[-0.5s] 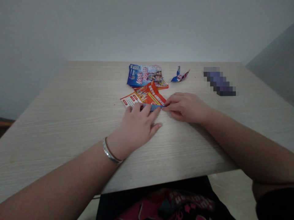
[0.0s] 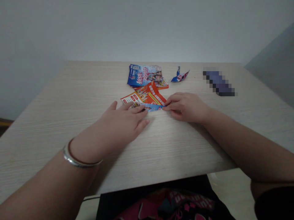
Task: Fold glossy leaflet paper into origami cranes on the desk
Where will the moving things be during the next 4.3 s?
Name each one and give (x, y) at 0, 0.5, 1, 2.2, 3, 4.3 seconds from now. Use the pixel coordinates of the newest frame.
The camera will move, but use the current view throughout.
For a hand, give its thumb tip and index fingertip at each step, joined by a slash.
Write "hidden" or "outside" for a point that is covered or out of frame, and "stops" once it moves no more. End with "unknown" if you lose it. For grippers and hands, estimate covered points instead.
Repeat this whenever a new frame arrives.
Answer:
partly folded orange and blue glossy leaflet: (145, 100) (146, 100) (145, 100) (152, 97) (148, 99) (154, 98)
left hand: (147, 121)/(148, 115) (138, 112)/(129, 118) (144, 113)/(146, 113) (156, 111)/(153, 112) (147, 106)/(146, 108) (151, 112)/(150, 114)
right hand: (170, 111)/(163, 111) (171, 111)/(165, 111) (164, 111)/(163, 111) (163, 111)/(162, 112) (177, 105)/(176, 104) (159, 112)/(160, 116)

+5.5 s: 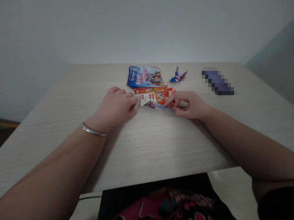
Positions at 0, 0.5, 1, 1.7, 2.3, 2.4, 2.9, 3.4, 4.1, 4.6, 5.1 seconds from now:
partly folded orange and blue glossy leaflet: (157, 100) (157, 102) (159, 105) (160, 111) (158, 109) (158, 108) (158, 102) (163, 103) stops
left hand: (132, 106)/(131, 108) (150, 110)/(147, 109) (152, 113)/(150, 107) (156, 122)/(155, 105) (149, 115)/(150, 110) (150, 117)/(150, 107) (151, 111)/(149, 110) (153, 116)/(157, 111) (153, 121)/(158, 112) (155, 123)/(158, 112) (155, 126)/(155, 112)
right hand: (176, 110)/(180, 110) (163, 115)/(159, 117) (165, 108)/(162, 100) (168, 111)/(166, 111) (167, 123)/(162, 109) (170, 130)/(160, 111) (166, 107)/(170, 111) (167, 100)/(172, 104) (170, 104)/(172, 104) stops

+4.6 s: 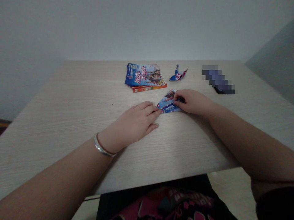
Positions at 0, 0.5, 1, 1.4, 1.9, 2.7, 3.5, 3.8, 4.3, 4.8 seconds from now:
left hand: (159, 125)/(161, 113) (159, 127)/(159, 112) (161, 130)/(163, 112) (160, 131)/(161, 112) (160, 131)/(161, 113) (162, 129)/(161, 113) (162, 125)/(164, 109) (163, 132)/(161, 110) (164, 131)/(164, 110) (164, 129)/(164, 110)
right hand: (173, 103)/(174, 103) (175, 102)/(175, 104) (164, 107)/(167, 107) (164, 106)/(169, 107) (164, 106)/(168, 107) (165, 105)/(170, 106) (166, 106)/(170, 107) (170, 100)/(172, 97) (174, 97)/(171, 95) (167, 106)/(166, 106)

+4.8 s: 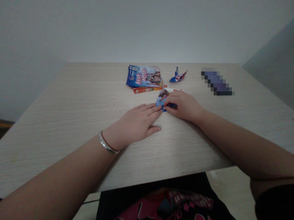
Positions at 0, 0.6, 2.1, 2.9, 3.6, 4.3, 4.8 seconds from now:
partly folded orange and blue glossy leaflet: (162, 101) (165, 102) (160, 102) (160, 104) (159, 103) (158, 107) (162, 108)
left hand: (161, 129)/(162, 112) (159, 130)/(161, 112) (156, 113)/(154, 113) (156, 112)/(152, 114) (150, 111)/(149, 113) (151, 115)/(150, 116) (144, 115)/(144, 116)
right hand: (164, 107)/(164, 107) (168, 109)/(174, 103) (166, 113)/(160, 110) (165, 110)/(163, 110) (170, 105)/(168, 103) (163, 111)/(161, 112) (173, 107)/(170, 108)

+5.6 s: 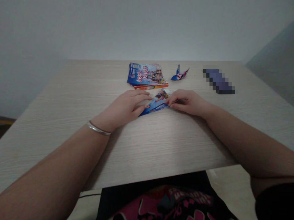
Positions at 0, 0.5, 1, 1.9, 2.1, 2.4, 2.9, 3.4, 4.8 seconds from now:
left hand: (146, 106)/(153, 100) (152, 114)/(156, 109) (153, 116)/(154, 105) (149, 114)/(155, 99) (150, 115)/(155, 99) (154, 119)/(159, 107) (147, 108)/(142, 110) (146, 103)/(143, 95) (139, 108)/(143, 108)
right hand: (171, 106)/(168, 107) (167, 108)/(164, 98) (172, 103)/(168, 100) (178, 111)/(167, 103) (175, 111)/(164, 104) (171, 109)/(163, 105) (173, 105)/(171, 105) (166, 104)/(166, 99) (174, 111)/(173, 111)

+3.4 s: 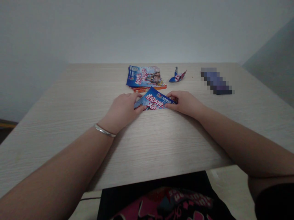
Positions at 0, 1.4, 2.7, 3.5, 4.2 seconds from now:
partly folded orange and blue glossy leaflet: (154, 101) (154, 106) (153, 101) (147, 98) (147, 98)
left hand: (145, 106)/(142, 97) (138, 110)/(142, 111) (145, 108)/(141, 116) (148, 113)/(151, 106) (144, 113)/(150, 107)
right hand: (164, 106)/(164, 102) (171, 113)/(171, 112) (166, 109)/(165, 108) (162, 106)/(158, 105) (162, 106)/(159, 106)

